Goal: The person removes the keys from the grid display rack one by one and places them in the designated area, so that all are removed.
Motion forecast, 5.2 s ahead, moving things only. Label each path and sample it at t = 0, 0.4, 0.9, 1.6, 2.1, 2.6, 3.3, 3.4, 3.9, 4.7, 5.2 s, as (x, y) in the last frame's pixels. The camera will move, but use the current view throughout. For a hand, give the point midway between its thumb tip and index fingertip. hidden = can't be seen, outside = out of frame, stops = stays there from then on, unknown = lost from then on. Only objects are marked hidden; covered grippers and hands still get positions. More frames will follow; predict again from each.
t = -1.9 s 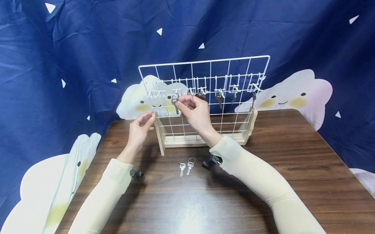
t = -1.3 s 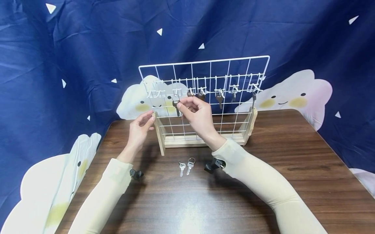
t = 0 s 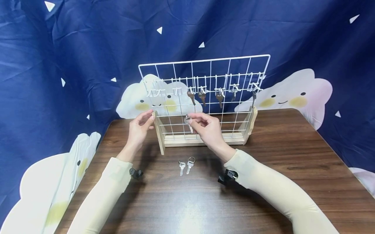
silver key with ring: (189, 124) (192, 130) (194, 140) (196, 153) (197, 160) (197, 163) (198, 166) stops
right hand: (192, 119) (197, 128) (200, 136) (202, 150) (202, 157) (202, 160) (203, 162) (203, 161) (204, 162) (202, 155) (200, 145)

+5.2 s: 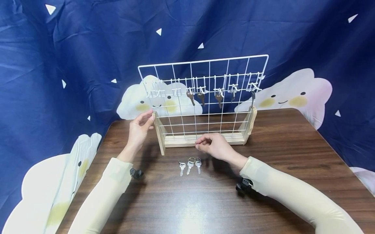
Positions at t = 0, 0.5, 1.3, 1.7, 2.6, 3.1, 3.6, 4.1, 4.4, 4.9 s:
dark metal key with ring: (191, 98) (191, 98) (191, 98) (191, 97) (189, 97) (188, 99) (187, 100) (188, 102) (189, 104) (192, 113)
right hand: (200, 145) (198, 131) (197, 107) (197, 102) (194, 97) (193, 98) (192, 99) (194, 101) (195, 103) (198, 111)

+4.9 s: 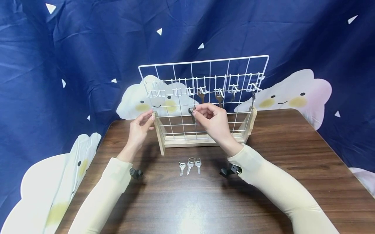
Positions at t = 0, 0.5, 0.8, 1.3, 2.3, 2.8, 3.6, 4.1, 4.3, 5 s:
dark metal key with ring: (192, 113) (197, 124) (200, 131) (201, 143) (204, 161) (204, 162) (204, 164) stops
right hand: (198, 111) (203, 123) (206, 130) (208, 141) (210, 159) (209, 161) (211, 162) (211, 162) (211, 161) (209, 154)

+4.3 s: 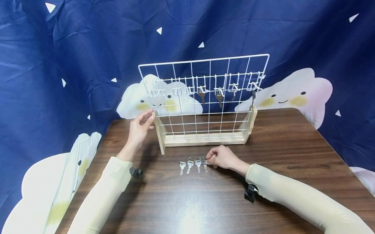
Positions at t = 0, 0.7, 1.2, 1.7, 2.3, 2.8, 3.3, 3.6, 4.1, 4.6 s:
right hand: (211, 161) (209, 153) (208, 140) (207, 121) (209, 101) (208, 96) (203, 96) (204, 97) (206, 100) (209, 101)

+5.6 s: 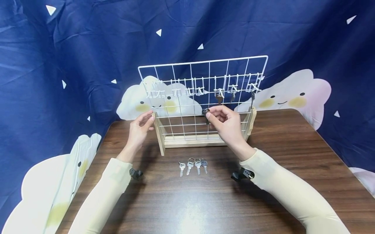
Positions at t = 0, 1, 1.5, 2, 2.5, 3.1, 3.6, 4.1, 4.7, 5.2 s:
brownish metal key with ring: (206, 114) (208, 136) (208, 144) (208, 152) (210, 160) (211, 164) stops
right hand: (212, 113) (214, 133) (213, 142) (214, 150) (215, 156) (215, 161) (215, 161) (215, 160) (216, 148) (219, 137)

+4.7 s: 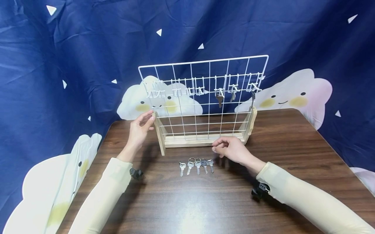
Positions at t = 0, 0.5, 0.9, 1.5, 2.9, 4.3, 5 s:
large dark key with ring: (220, 99) (220, 99) (220, 99) (220, 99) (220, 99) (222, 102) (223, 105)
right hand: (217, 148) (220, 136) (222, 126) (226, 111) (225, 99) (228, 102) (230, 105)

